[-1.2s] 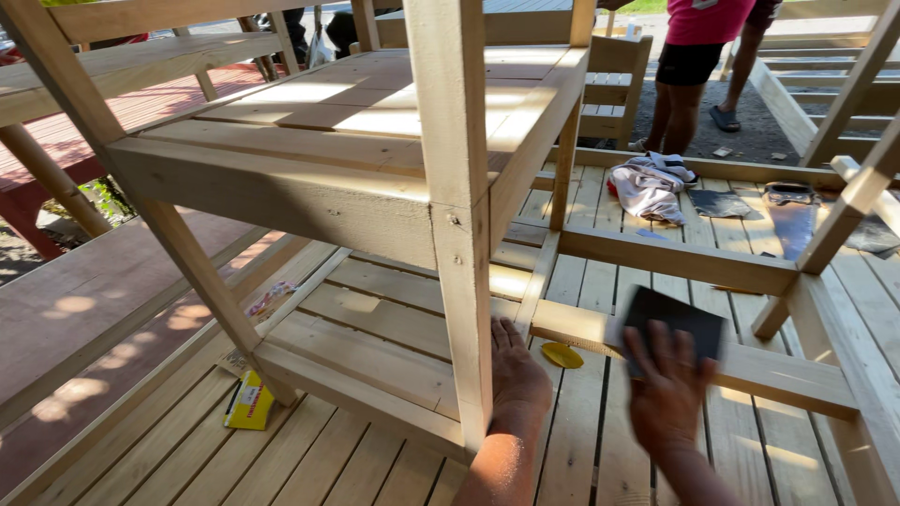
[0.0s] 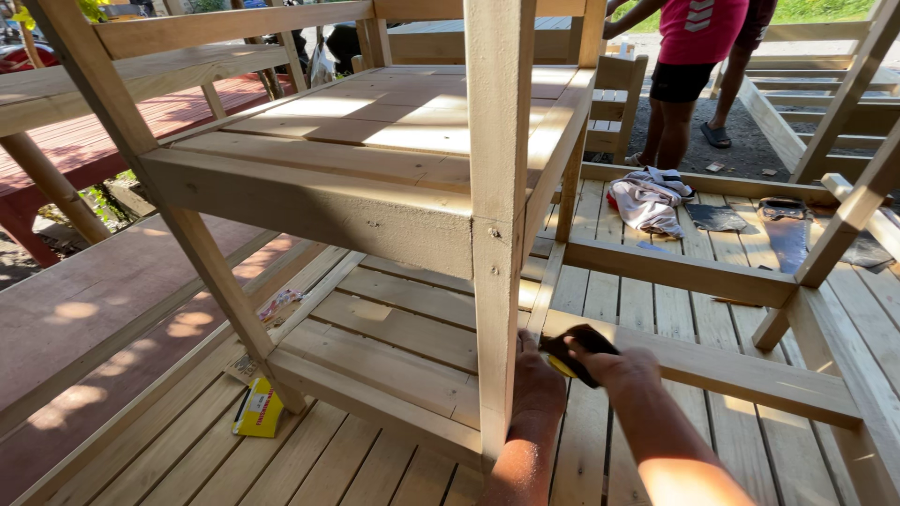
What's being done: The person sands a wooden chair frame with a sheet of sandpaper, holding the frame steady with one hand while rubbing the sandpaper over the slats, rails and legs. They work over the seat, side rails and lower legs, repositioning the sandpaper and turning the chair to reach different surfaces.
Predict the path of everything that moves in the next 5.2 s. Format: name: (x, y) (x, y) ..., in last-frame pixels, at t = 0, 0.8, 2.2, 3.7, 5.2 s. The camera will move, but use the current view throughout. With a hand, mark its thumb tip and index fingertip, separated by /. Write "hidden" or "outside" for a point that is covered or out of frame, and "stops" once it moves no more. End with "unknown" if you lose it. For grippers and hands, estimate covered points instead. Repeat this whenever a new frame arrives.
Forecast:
dark sandpaper sheet: (579, 351) (679, 381) (670, 287) (709, 348) outside
left hand: (542, 367)/(517, 327) (538, 367)/(519, 331) (531, 365)/(517, 329) (563, 368)/(556, 338) outside
right hand: (582, 328)/(590, 300) (690, 345)/(700, 322) (672, 306)/(681, 286) (679, 359)/(683, 338) outside

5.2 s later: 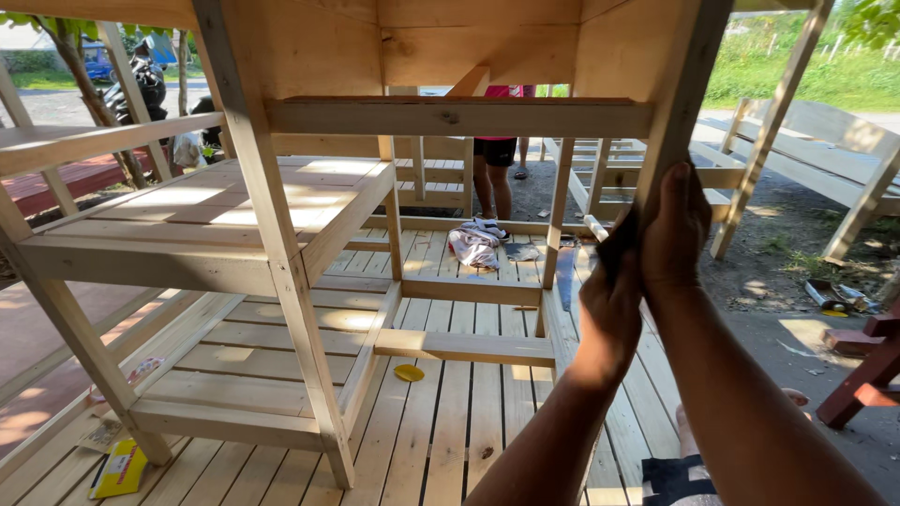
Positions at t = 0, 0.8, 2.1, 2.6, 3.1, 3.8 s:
dark sandpaper sheet: (616, 249) (614, 176) (597, 262) (608, 200) (594, 232) (591, 120)
left hand: (627, 258)/(630, 228) (631, 196)/(644, 201) (616, 254)/(619, 240) (629, 219)/(611, 189) (649, 244)/(633, 200) (657, 138)/(645, 86)
right hand: (681, 172)/(665, 161) (663, 170)/(643, 164) (682, 232)/(639, 228) (841, 197)/(746, 205) (829, 126)/(741, 146) outside

